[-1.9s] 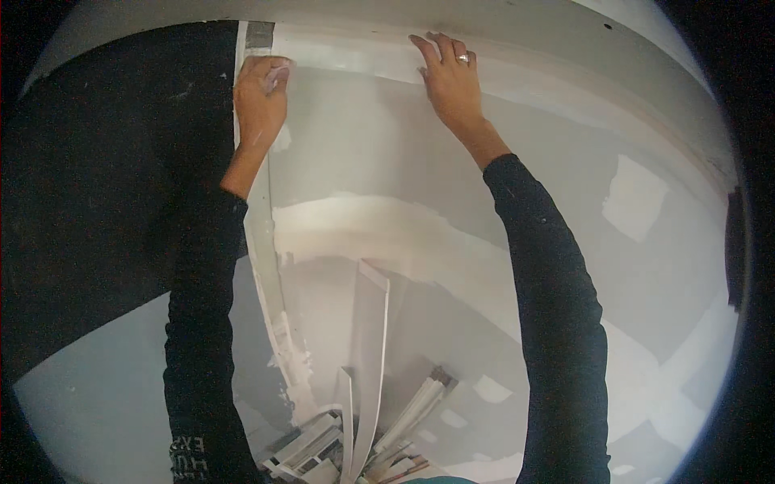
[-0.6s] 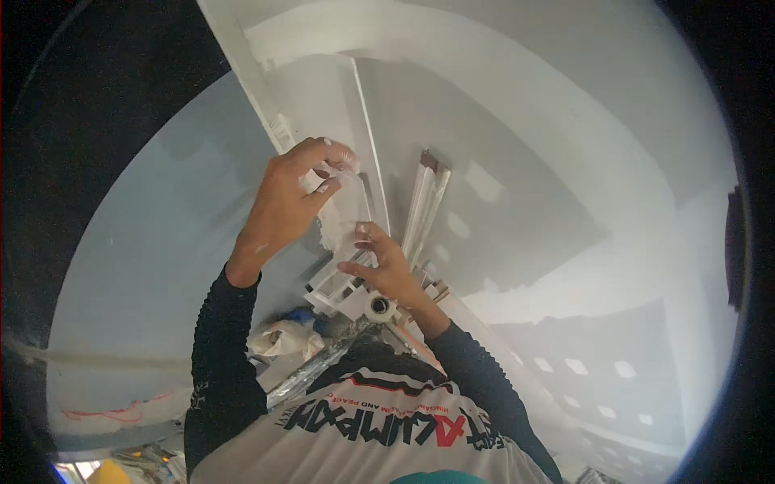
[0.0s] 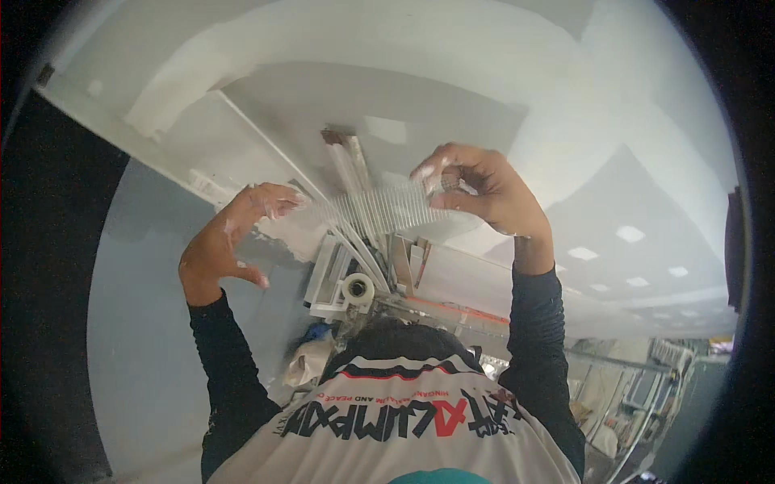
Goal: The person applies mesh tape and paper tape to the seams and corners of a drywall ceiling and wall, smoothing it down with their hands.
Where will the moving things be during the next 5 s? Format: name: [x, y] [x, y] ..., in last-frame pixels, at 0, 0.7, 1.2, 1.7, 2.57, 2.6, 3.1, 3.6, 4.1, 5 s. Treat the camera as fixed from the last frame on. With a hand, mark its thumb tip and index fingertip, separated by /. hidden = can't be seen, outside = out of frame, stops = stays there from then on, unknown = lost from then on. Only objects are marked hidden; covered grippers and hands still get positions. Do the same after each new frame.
white mesh tape strip: [369, 211] [474, 257] [501, 291] [535, 326] [529, 320] [527, 319] [493, 298] [459, 284] [453, 277] [403, 258]
left hand: [280, 265]/[282, 211] [458, 270]/[474, 250] [491, 295]/[506, 282] [526, 325]/[539, 316] [524, 326]/[539, 314] [522, 325]/[538, 313] [498, 310]/[519, 289] [471, 289]/[483, 259] [447, 282]/[451, 259] [407, 267]/[407, 234]
right hand: [430, 200]/[421, 175] [518, 266]/[526, 257] [432, 411]/[430, 410] [418, 405]/[416, 404] [438, 407]/[437, 408] [438, 407]/[438, 407] [452, 396]/[446, 396] [438, 373]/[438, 367] [436, 345]/[435, 342] [434, 348]/[432, 345]

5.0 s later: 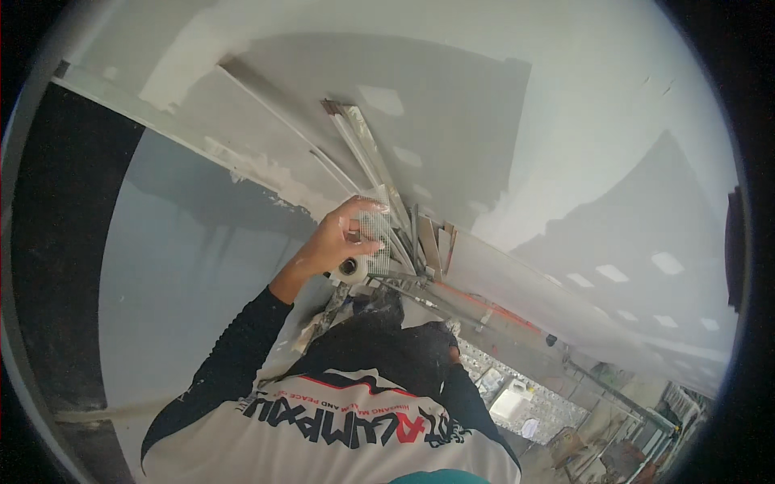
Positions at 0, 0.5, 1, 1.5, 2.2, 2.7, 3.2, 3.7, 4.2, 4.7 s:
white mesh tape strip: [375, 232] [366, 235] [371, 238] [387, 243] [378, 252] [374, 251] [379, 254] stops
yellow and black utility knife: hidden hidden hidden [515, 325] [450, 290] [440, 293] [423, 281] [417, 279] [420, 275] [475, 266]
left hand: [379, 243]/[383, 207] [372, 243]/[375, 203] [376, 245]/[384, 212] [389, 258]/[402, 229] [381, 263]/[393, 237] [376, 264]/[388, 243] [377, 266]/[394, 245] [375, 267]/[391, 245] [381, 264]/[394, 245] [385, 257]/[396, 222]
right hand: [436, 341]/[435, 337] [438, 345]/[437, 341] [458, 363]/[462, 361] [526, 315]/[519, 308] [448, 322]/[457, 286] [442, 309]/[450, 283] [438, 300]/[437, 272] [434, 300]/[432, 271] [448, 296]/[442, 267] [448, 287]/[459, 271]

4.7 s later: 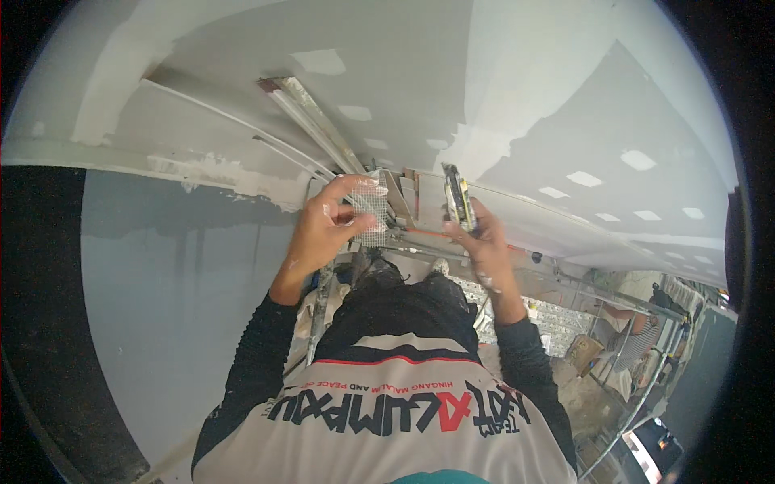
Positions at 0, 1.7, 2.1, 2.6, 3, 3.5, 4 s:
white mesh tape strip: [371, 212] [238, 180] [232, 187] [42, 173] [122, 171] [357, 198] [397, 219]
yellow and black utility knife: [459, 200] [579, 262] [566, 230] [596, 292] [574, 245] [493, 184] [441, 192]
left hand: [373, 214]/[373, 178] [239, 179]/[231, 145] [238, 188]/[224, 145] [49, 174]/[43, 159] [101, 171]/[99, 146] [361, 212]/[355, 165] [398, 233]/[393, 185]
right hand: [440, 226]/[444, 209] [565, 266]/[578, 265] [552, 240]/[562, 237] [584, 293]/[590, 294] [564, 254]/[579, 252] [468, 198]/[476, 188] [409, 216]/[419, 198]

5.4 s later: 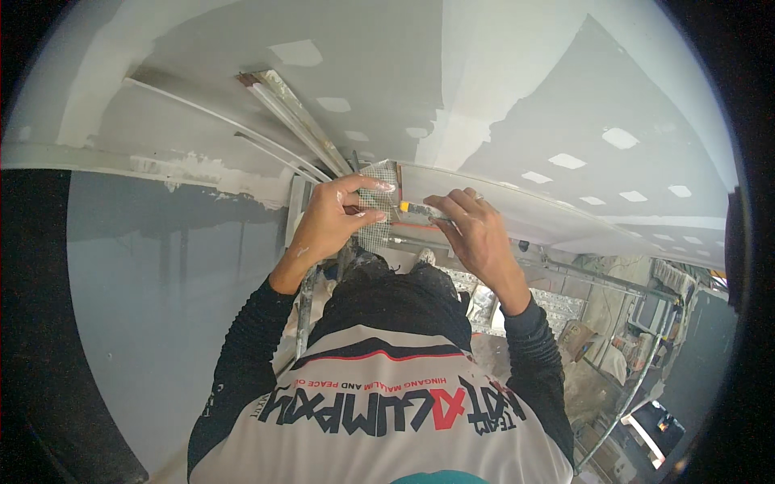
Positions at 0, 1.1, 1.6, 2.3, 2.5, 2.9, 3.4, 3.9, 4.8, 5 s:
white mesh tape strip: [377, 206] [385, 195] [380, 194] [360, 202] [361, 200] [359, 199] [357, 200] [358, 201] [376, 204] [380, 200]
yellow and black utility knife: [423, 212] [428, 167] [418, 176] [423, 203] [421, 200] [418, 198] [413, 199] [408, 198] [414, 162] [419, 162]
left hand: [379, 214]/[382, 186] [391, 210]/[390, 184] [373, 187]/[377, 168] [361, 197]/[365, 167] [361, 196]/[368, 166] [355, 189]/[367, 172] [358, 201]/[365, 176] [360, 202]/[366, 178] [378, 201]/[379, 171] [381, 201]/[385, 173]
right hand: [440, 219]/[434, 198] [398, 186]/[407, 175] [388, 204]/[400, 185] [436, 215]/[427, 192] [435, 210]/[426, 189] [432, 208]/[423, 187] [429, 210]/[418, 186] [426, 211]/[419, 188] [391, 193]/[403, 171] [390, 194]/[403, 171]

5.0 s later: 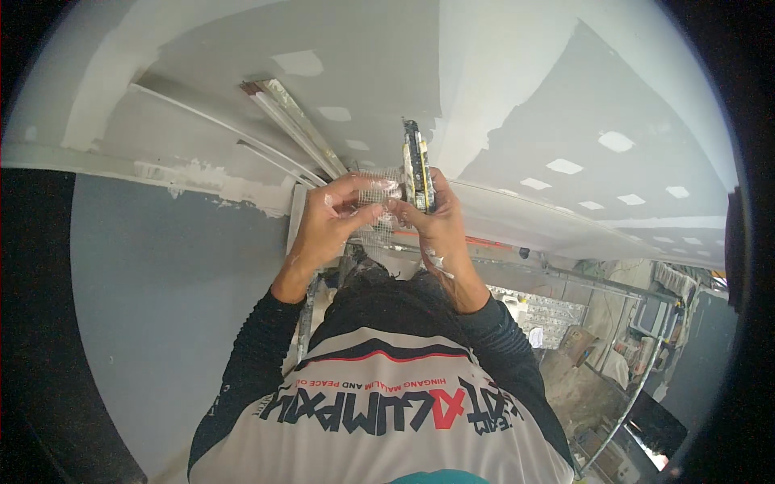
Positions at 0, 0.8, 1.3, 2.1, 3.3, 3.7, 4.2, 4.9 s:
white mesh tape strip: [379, 206] [390, 200] [391, 196] [373, 179] [365, 178] [381, 184] [399, 184] [372, 163]
yellow and black utility knife: [417, 168] [425, 163] [419, 172] [442, 211] [450, 203] [454, 163] [451, 140] [447, 194]
left hand: [380, 207]/[384, 179] [394, 219]/[383, 172] [390, 197]/[395, 177] [379, 193]/[383, 169] [373, 198]/[373, 172] [386, 199]/[376, 163] [379, 202]/[362, 149] [377, 177]/[384, 161]
right hand: [388, 199]/[401, 177] [410, 181]/[417, 166] [402, 198]/[412, 176] [459, 228]/[450, 198] [477, 223]/[459, 195] [439, 189]/[441, 177] [410, 171]/[429, 157] [455, 207]/[456, 186]

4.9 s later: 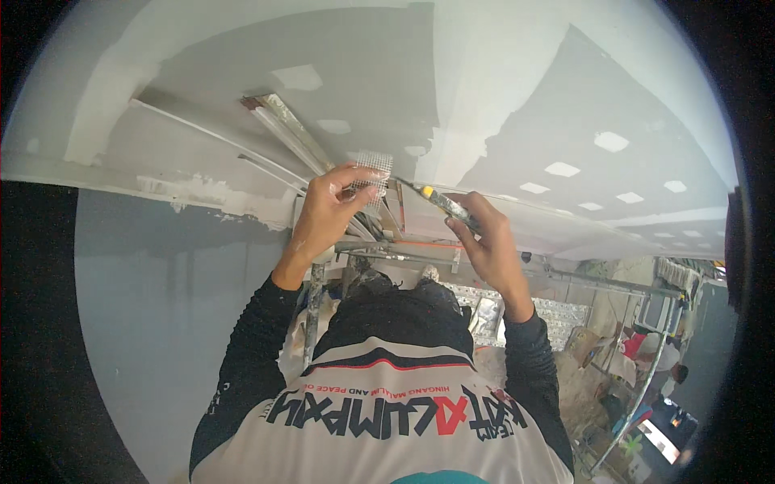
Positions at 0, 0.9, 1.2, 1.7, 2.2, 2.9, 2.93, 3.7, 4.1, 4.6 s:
white mesh tape strip: [372, 175] [379, 184] [366, 180] [397, 197] [399, 193] [384, 188] [381, 189] [383, 188] [372, 184] [391, 205]
yellow and black utility knife: [446, 203] [432, 207] [448, 199] [443, 151] [446, 145] [455, 172] [455, 178] [438, 210] [469, 199] [433, 155]
left hand: [377, 189]/[383, 173] [386, 201]/[387, 175] [376, 196]/[373, 168] [402, 214]/[381, 159] [397, 215]/[382, 158] [391, 199]/[393, 179] [390, 199]/[392, 179] [391, 204]/[393, 180] [382, 203]/[380, 175] [400, 219]/[386, 154]
right hand: [454, 216]/[454, 195] [451, 219]/[442, 195] [470, 212]/[464, 190] [419, 178]/[424, 165] [411, 181]/[426, 165] [450, 192]/[452, 188] [452, 197]/[456, 192] [453, 220]/[448, 199] [480, 210]/[480, 192] [404, 186]/[413, 178]

